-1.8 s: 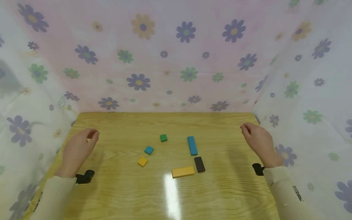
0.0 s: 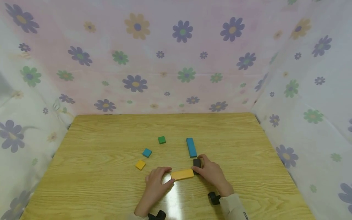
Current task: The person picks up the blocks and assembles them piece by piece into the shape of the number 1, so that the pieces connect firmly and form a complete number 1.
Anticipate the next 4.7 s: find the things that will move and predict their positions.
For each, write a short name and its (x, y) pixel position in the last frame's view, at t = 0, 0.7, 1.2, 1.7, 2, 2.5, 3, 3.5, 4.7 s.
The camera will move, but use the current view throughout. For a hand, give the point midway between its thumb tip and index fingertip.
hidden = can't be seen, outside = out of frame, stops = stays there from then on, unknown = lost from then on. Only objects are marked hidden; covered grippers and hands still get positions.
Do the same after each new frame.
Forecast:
black rectangular block: (197, 166) (195, 166) (189, 165) (183, 162) (182, 161) (181, 162) (180, 164) stops
right hand: (198, 163) (198, 163) (192, 161) (185, 158) (185, 157) (183, 159) (182, 162) (182, 163) (183, 160)

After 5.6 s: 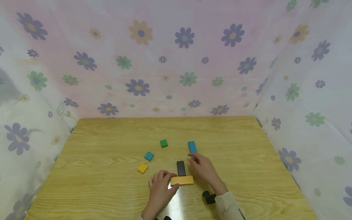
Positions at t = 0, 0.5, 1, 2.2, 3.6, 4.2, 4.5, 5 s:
long blue block: (193, 150) (193, 150) (193, 150) (192, 150) (190, 149) (186, 149) stops
right hand: (192, 158) (198, 155) (202, 151) (194, 146) (193, 144) (190, 143) (189, 143) (186, 143)

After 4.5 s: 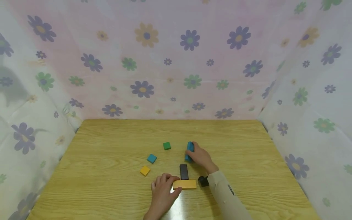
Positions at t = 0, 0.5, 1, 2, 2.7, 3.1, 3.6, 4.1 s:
long blue block: (189, 152) (187, 151) (186, 151) (183, 153) stops
right hand: (193, 146) (189, 146) (189, 146) (185, 149) (183, 152) stops

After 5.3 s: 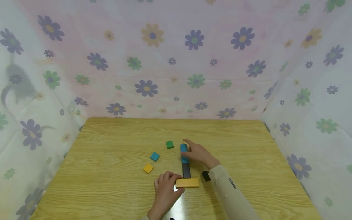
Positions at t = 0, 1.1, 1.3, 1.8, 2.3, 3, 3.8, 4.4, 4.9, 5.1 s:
small green square block: (169, 144) (169, 144) (169, 144) (169, 144) (169, 144) (173, 141) (183, 138) stops
right hand: (185, 147) (178, 142) (177, 142) (173, 143) (171, 144) (175, 140) (185, 138) (187, 137) stops

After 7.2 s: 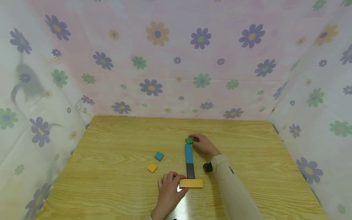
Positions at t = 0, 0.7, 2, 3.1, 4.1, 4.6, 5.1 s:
small yellow square block: (152, 167) (152, 167) (152, 167) (153, 169) (166, 169) (173, 160) (178, 150)
left hand: (191, 185) (190, 183) (149, 169) (156, 171) (170, 170) (177, 162) (181, 151)

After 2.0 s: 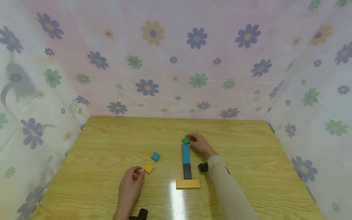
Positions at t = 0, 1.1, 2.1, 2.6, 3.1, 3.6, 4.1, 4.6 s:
small yellow square block: (149, 168) (150, 170) (162, 169) (170, 161) (175, 150) (176, 143) (178, 141) (179, 141)
left hand: (146, 170) (153, 172) (166, 170) (173, 162) (178, 152) (179, 144) (180, 141) (181, 142)

